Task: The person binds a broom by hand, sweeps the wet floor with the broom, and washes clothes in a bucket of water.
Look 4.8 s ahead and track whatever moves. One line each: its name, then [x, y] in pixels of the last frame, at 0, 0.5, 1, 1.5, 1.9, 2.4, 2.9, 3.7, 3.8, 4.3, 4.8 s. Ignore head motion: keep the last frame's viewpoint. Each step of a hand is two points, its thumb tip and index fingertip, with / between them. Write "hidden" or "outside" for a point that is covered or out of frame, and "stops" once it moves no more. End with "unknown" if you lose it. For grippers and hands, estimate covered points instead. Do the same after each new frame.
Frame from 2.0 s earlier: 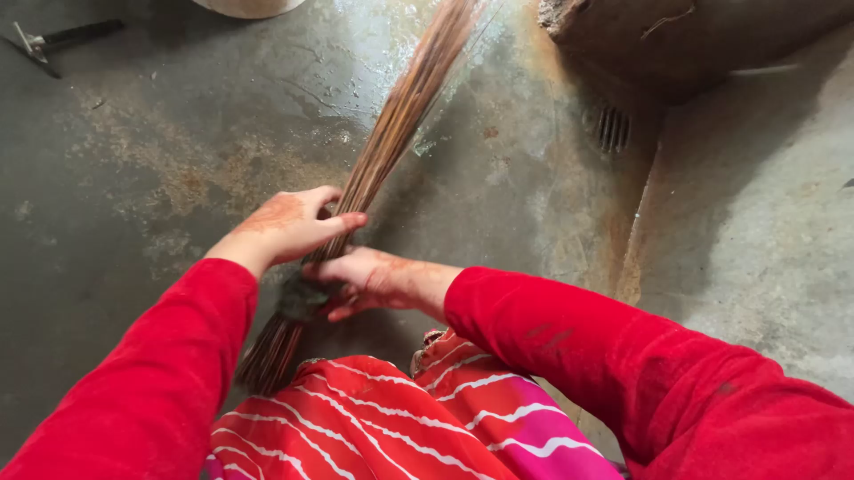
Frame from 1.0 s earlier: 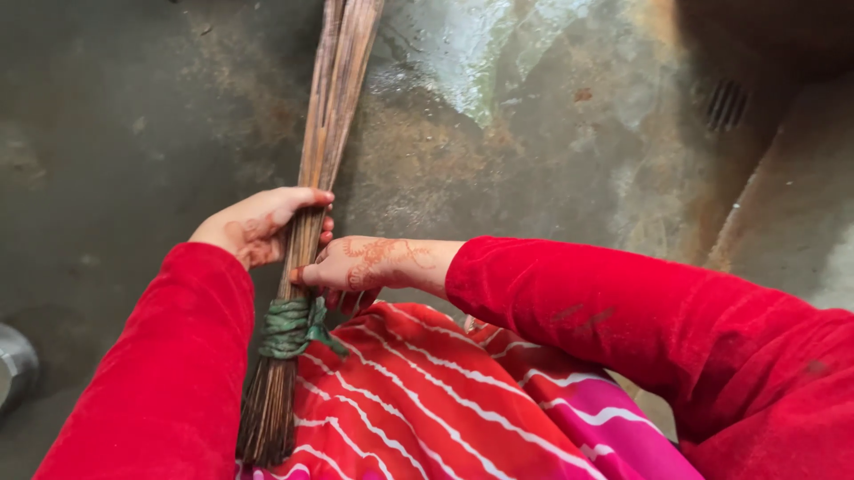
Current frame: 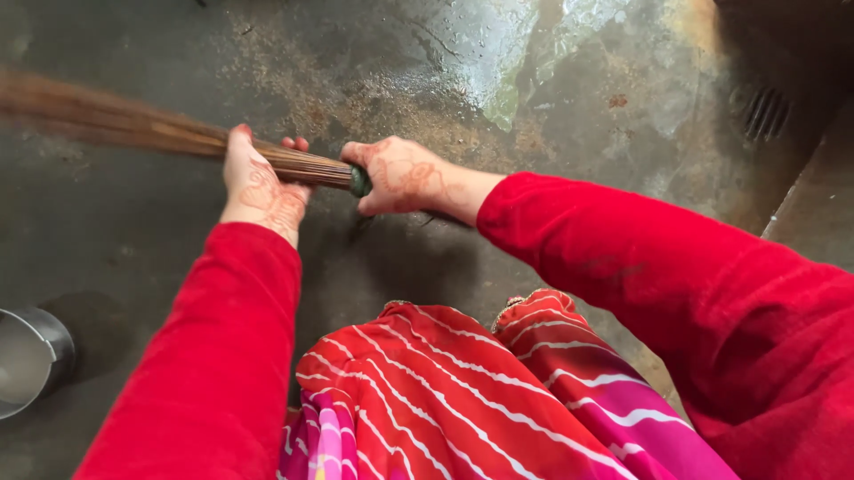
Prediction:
stick broom with green binding: [247, 151] [279, 202] [331, 65] [194, 106] [168, 107] outside outside outside outside hidden hidden
left hand: [239, 123]/[263, 135] [320, 171]/[338, 218] [333, 141]/[338, 147] [258, 93]/[281, 101] [265, 129]/[278, 127] [187, 44]/[224, 51] [113, 76]/[101, 123] [234, 4]/outside [243, 7]/[218, 29] outside outside
right hand: [364, 206]/[352, 171] [394, 197]/[363, 170] [375, 144]/[366, 98] [295, 145]/[249, 93] [302, 157]/[303, 122] [289, 82]/[317, 47] [176, 98]/[182, 90] [225, 63]/[265, 50] [240, 63]/[275, 50] outside outside

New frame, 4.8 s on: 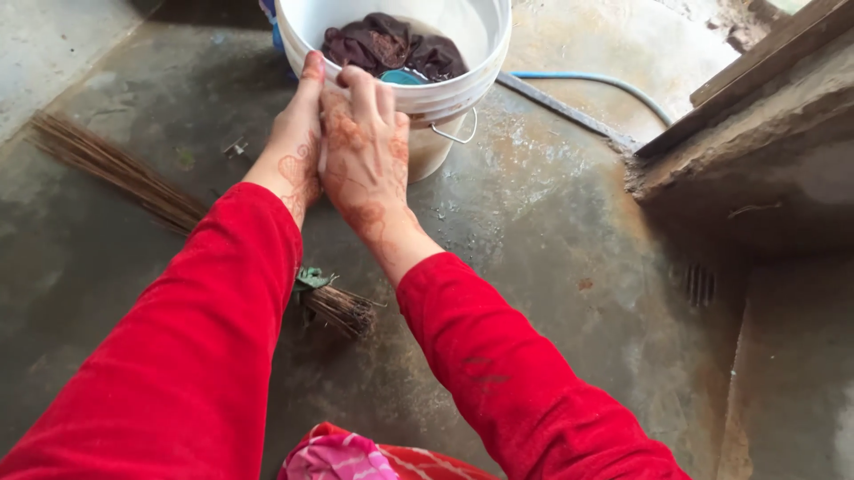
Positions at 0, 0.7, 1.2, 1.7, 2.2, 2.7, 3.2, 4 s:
stick broom with green binding: [190, 219] [190, 219] [190, 219] [190, 219] [190, 219] [225, 208] [234, 215] [247, 169]
white bucket with soaking clothes: [398, 67] [399, 57] [404, 79] [424, 108] [401, 137] stops
left hand: [311, 57]/[350, 84] [355, 64]/[378, 90] [343, 87]/[370, 112] [317, 85]/[330, 113] [277, 105]/[311, 118] [284, 238]/[275, 252] [294, 238]/[291, 265] [213, 158]/[208, 157]
right hand: [328, 131]/[323, 89] [352, 96]/[369, 86] [354, 117]/[361, 121] [319, 139]/[331, 132] [256, 187]/[246, 136] [284, 271]/[285, 259] [310, 282]/[307, 242] [209, 232]/[221, 185]

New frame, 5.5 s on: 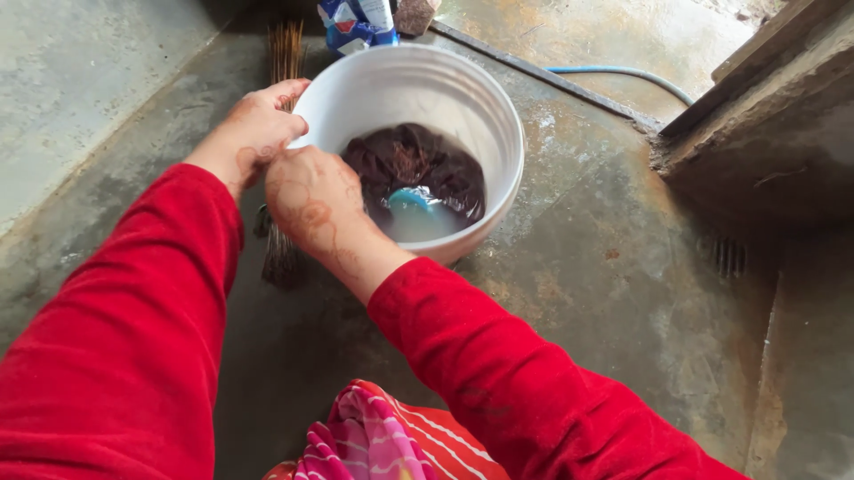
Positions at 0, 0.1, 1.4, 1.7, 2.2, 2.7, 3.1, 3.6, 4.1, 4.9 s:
white bucket with soaking clothes: [407, 153] [401, 163] [269, 283] [245, 277] [177, 268] [156, 281] [139, 295] [5, 290] [0, 315] [27, 314]
left hand: [304, 128]/[311, 83] [300, 129]/[314, 88] [421, 195]/[393, 202] [399, 212]/[374, 205] [376, 214]/[357, 195] [335, 187]/[316, 196] [319, 216]/[287, 217] [215, 230]/[189, 225] [208, 208]/[187, 186] [259, 213]/[204, 170]
right hand: [288, 185]/[287, 186] [276, 193]/[278, 193] [277, 188]/[287, 164] [255, 193]/[265, 161] [212, 202]/[226, 158] [239, 227]/[255, 225] [222, 245]/[241, 245] [115, 266]/[160, 223] [185, 251]/[177, 247] [265, 241]/[272, 230]

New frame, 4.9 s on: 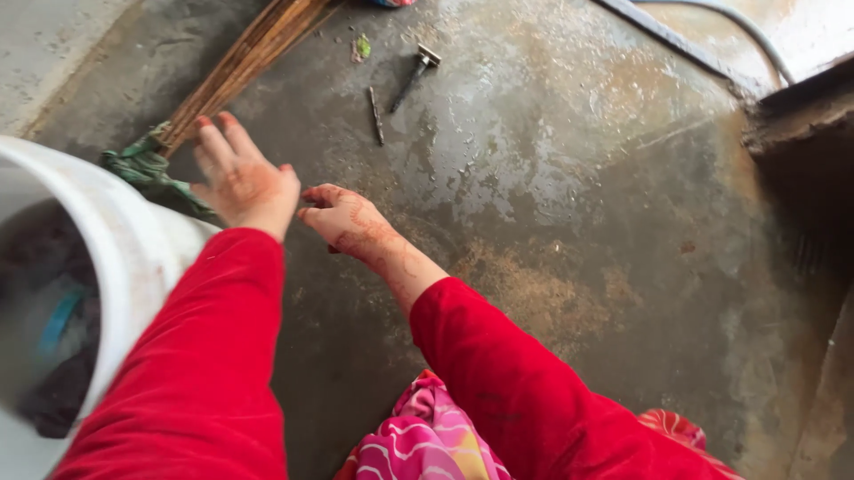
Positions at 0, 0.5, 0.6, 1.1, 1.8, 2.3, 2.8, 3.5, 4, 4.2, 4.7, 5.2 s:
stick broom with green binding: [211, 96] [211, 96] [211, 96] [141, 115] [243, 112] [238, 186] [214, 190] [157, 188] [207, 200] [123, 177] [131, 150] [158, 162]
left hand: [287, 169]/[220, 115] [201, 180]/[129, 119] [187, 175]/[118, 113] [125, 164]/[102, 136] [238, 149]/[211, 133] [263, 221]/[236, 212] [284, 220]/[210, 204] [250, 226]/[197, 185] [276, 259]/[229, 205] [251, 224]/[186, 170] [212, 191]/[200, 132] [267, 234]/[225, 162]
right hand: [298, 211]/[305, 193] [235, 236]/[237, 200] [238, 241]/[241, 205] [272, 255]/[271, 230] [278, 253]/[277, 237] [286, 258]/[288, 237] [285, 266]/[284, 248] [284, 267]/[287, 251] [273, 267]/[278, 257] [277, 270]/[279, 257] [275, 277]/[277, 265] [265, 277]/[264, 270]

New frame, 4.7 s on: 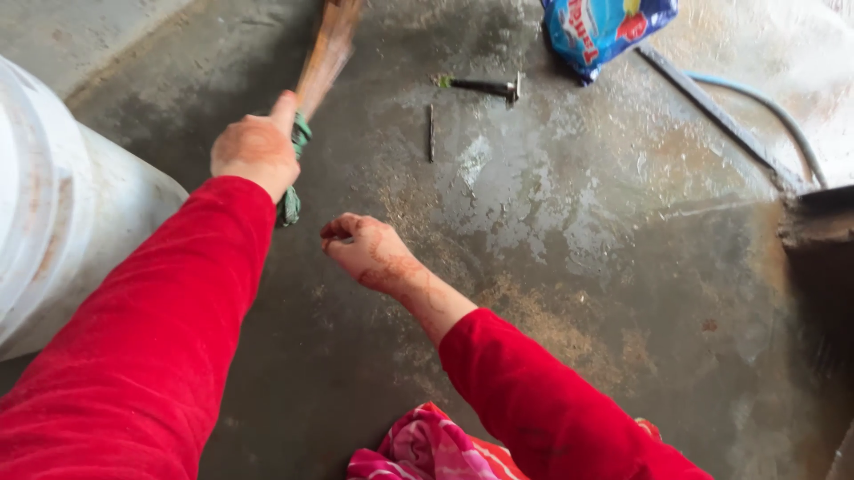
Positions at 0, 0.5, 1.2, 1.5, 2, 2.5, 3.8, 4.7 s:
stick broom with green binding: [310, 96] [341, 122] [334, 93] [316, 87] [300, 75] [311, 78] [325, 100] [307, 84]
left hand: [284, 152]/[287, 95] [328, 204]/[313, 128] [305, 169]/[308, 95] [309, 166]/[292, 95] [281, 160]/[272, 86] [324, 154]/[290, 83] [322, 183]/[303, 112] [299, 168]/[283, 94]
right hand: [328, 245]/[327, 235] [320, 243]/[315, 237] [340, 234]/[337, 224] [336, 238]/[333, 229] [356, 236]/[352, 229] [350, 241]/[346, 232] [350, 241]/[345, 233] [358, 251]/[352, 244]

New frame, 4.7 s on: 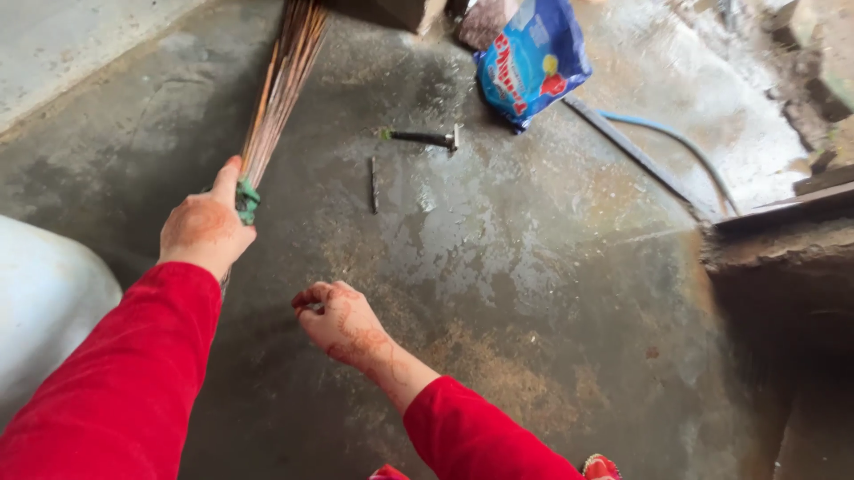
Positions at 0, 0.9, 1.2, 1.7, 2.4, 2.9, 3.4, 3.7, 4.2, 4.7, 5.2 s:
stick broom with green binding: [258, 149] [308, 181] [262, 171] [315, 177] [391, 209] [371, 222] [397, 228] [458, 222] [429, 238] [479, 205] [467, 177]
left hand: [245, 229]/[232, 158] [273, 256]/[281, 188] [250, 255]/[230, 182] [299, 254]/[286, 185] [415, 258]/[435, 267] [388, 255]/[406, 282] [443, 288]/[442, 287] [485, 294]/[479, 281] [480, 267]/[459, 244] [488, 273]/[465, 249] [524, 200]/[502, 165]
right hand: [304, 313]/[298, 306] [287, 288]/[288, 280] [288, 283]/[287, 277] [300, 278]/[304, 269] [399, 249]/[434, 246] [394, 280]/[411, 252] [436, 293]/[446, 268] [475, 289]/[492, 264] [475, 301]/[490, 272] [498, 271]/[515, 251] [529, 161]/[545, 153]

